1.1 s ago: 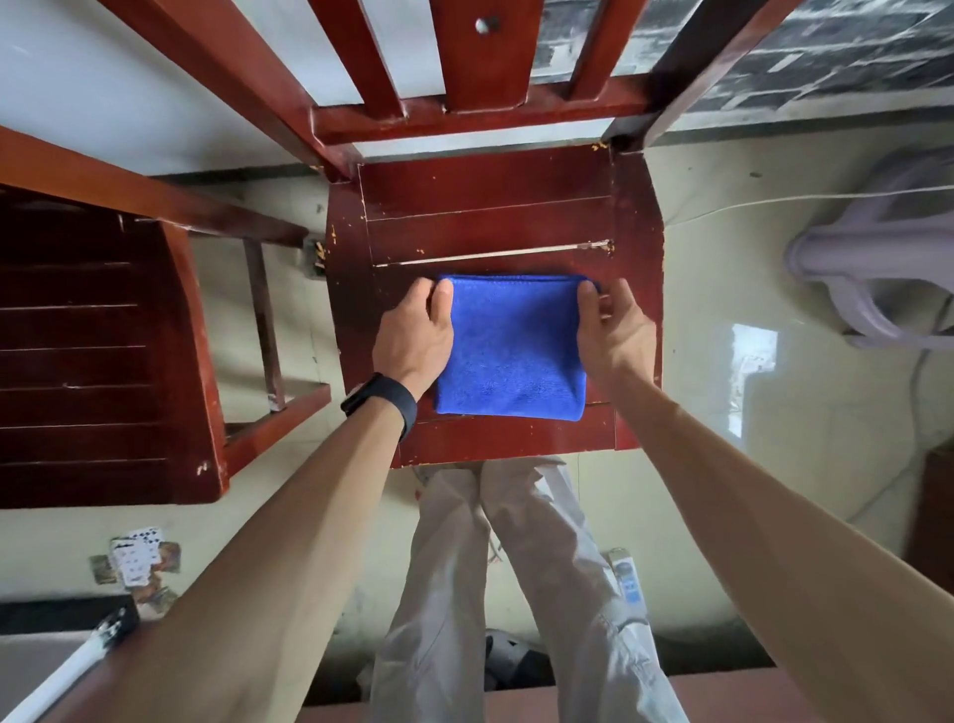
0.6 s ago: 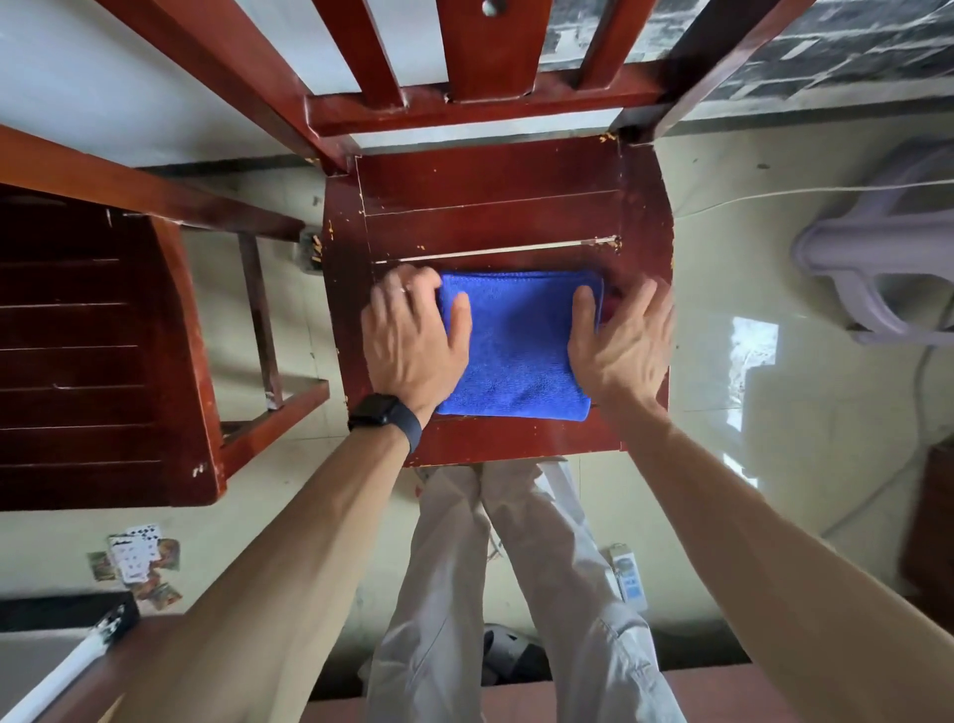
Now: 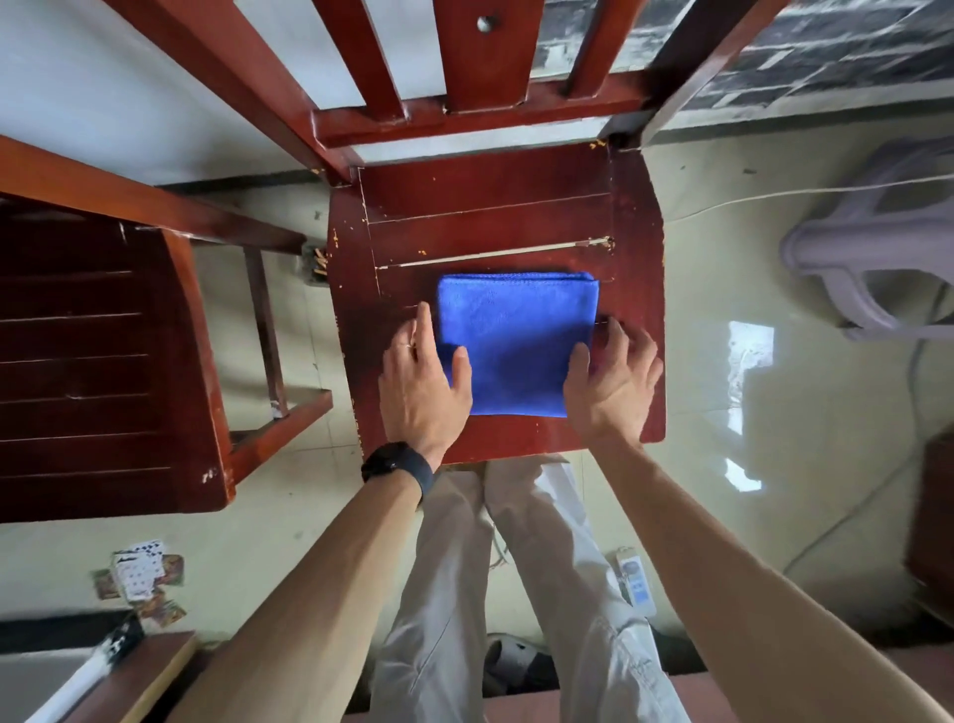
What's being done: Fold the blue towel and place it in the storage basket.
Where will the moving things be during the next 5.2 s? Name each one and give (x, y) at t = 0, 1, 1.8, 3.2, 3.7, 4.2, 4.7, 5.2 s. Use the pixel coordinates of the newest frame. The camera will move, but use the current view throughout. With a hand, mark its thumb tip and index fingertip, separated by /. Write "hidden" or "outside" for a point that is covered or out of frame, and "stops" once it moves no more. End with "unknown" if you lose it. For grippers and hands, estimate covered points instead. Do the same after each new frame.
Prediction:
folded blue towel: (516, 343) (750, 669) hidden outside outside outside outside outside
left hand: (459, 350)/(422, 311) (628, 620)/(673, 498) unknown
right hand: (582, 348)/(608, 326) outside/(929, 625) unknown

